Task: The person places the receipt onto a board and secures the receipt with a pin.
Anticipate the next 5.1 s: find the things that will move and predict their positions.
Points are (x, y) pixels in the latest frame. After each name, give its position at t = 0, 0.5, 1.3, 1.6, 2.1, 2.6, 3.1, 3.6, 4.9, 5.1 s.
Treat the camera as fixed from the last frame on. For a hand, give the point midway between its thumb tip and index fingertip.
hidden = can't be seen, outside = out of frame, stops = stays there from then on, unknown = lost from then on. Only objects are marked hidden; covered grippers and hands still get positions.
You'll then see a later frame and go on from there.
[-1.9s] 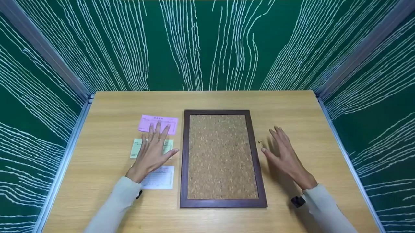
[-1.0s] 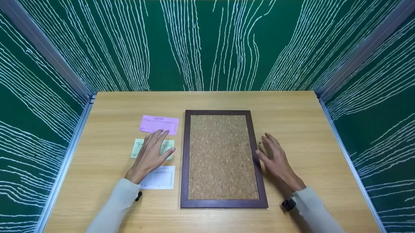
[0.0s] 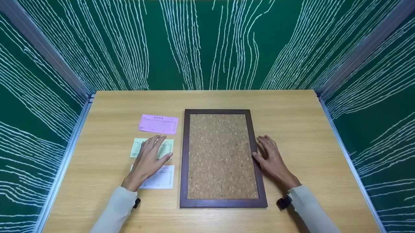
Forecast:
left hand: (177, 143) (170, 149) (163, 157) (158, 159) (150, 162) (146, 164) (142, 166) (140, 165) (137, 164) (137, 163)

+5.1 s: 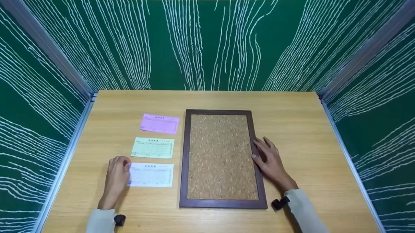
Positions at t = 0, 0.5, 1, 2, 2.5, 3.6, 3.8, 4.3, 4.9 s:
white paper receipt: (150, 175) (149, 176) (150, 174) (152, 172) (154, 167) (155, 160) (155, 158) (157, 152) (162, 149)
left hand: (138, 162) (137, 162) (139, 162) (140, 159) (141, 157) (140, 152) (140, 149) (142, 145) (147, 142)

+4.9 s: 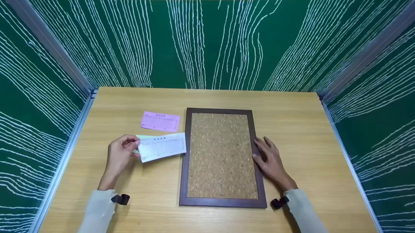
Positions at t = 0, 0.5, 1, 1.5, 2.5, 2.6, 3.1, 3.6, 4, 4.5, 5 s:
white paper receipt: (163, 147) (168, 144) (170, 144) (174, 143) (188, 139) (191, 139) (202, 138) (208, 138) (211, 137) (214, 137) (215, 136)
left hand: (148, 140) (154, 138) (156, 136) (159, 136) (174, 132) (176, 131) (188, 129) (194, 129) (197, 128) (200, 127) (202, 127)
right hand: (261, 146) (261, 146) (262, 145) (255, 142) (238, 146) (237, 146) (236, 144) (240, 142) (242, 145) (243, 146) (245, 145)

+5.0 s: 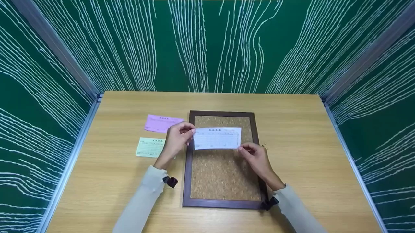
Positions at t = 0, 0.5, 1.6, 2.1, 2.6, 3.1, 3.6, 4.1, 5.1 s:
left hand: (204, 129) (207, 128) (211, 126) stops

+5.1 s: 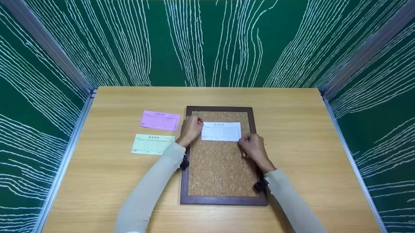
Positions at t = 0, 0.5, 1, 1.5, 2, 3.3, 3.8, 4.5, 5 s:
left hand: (211, 121) (210, 121) (210, 121) (211, 123) (212, 125) (212, 129) stops
right hand: (250, 141) (250, 141) (250, 141) (253, 142) (257, 144) (271, 138) (274, 140) stops

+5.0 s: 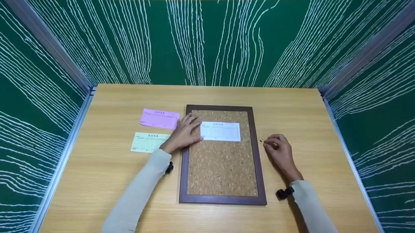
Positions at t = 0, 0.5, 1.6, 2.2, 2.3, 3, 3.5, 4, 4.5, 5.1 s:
small brass pin: (264, 143) (265, 143) (263, 144) (265, 145) (265, 145) (265, 141) (262, 139) (257, 138) (251, 137) (247, 133)
right hand: (273, 142) (274, 142) (272, 143) (274, 144) (274, 145) (275, 140) (271, 138) (267, 137) (260, 136) (257, 132)

